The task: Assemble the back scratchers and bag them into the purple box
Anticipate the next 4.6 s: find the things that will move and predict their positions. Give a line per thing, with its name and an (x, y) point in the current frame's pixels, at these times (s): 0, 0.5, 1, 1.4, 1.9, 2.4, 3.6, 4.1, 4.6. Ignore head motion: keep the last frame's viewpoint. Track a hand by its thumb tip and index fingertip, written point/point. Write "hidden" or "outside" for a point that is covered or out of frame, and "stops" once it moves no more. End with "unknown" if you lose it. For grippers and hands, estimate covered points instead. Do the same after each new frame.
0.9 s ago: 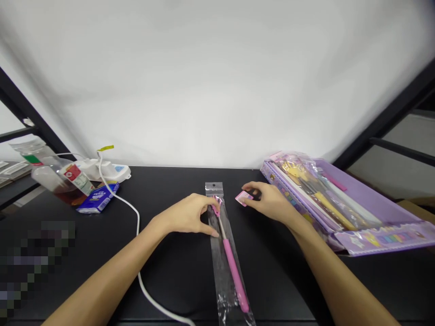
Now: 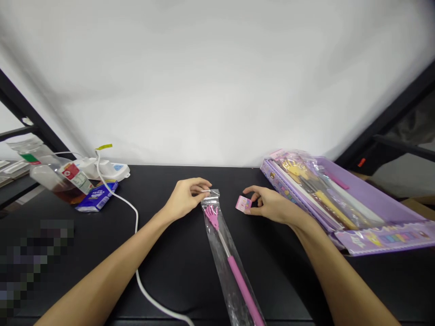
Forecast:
pink back scratcher in clear plastic bag: (232, 261) (230, 260) (230, 260) (232, 261) (232, 262) (233, 261) (235, 265) (234, 261) (262, 200)
small pink label card: (243, 205) (246, 206) (220, 195) (222, 189) (222, 191) (222, 193) (221, 196) (223, 194) (225, 150)
left hand: (212, 193)/(212, 189) (200, 188)/(210, 196) (215, 195)/(218, 181) (218, 197)/(221, 182) (219, 198)/(223, 183) (220, 198)/(223, 183) (222, 196)/(220, 185) (227, 208)/(224, 188) (236, 161)/(217, 147)
right hand: (246, 211)/(242, 195) (244, 209)/(243, 202) (229, 194)/(225, 192) (235, 189)/(226, 188) (233, 190)/(226, 189) (231, 192)/(225, 191) (228, 198)/(224, 190) (229, 192)/(229, 186) (246, 186)/(251, 177)

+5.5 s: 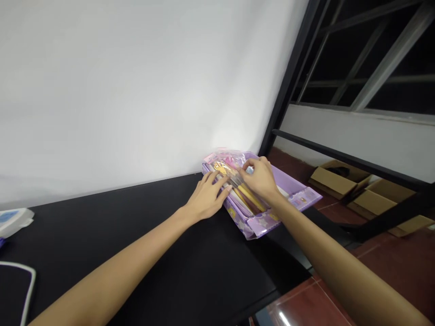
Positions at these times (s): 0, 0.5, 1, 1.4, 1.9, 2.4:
left hand: (231, 187)/(231, 177) (145, 213)/(153, 205) (135, 223)/(144, 211) stops
right hand: (240, 168)/(243, 170) (158, 189)/(164, 196) (161, 204)/(166, 209) (168, 211)/(167, 214) (169, 213)/(170, 214) (170, 214)/(170, 216)

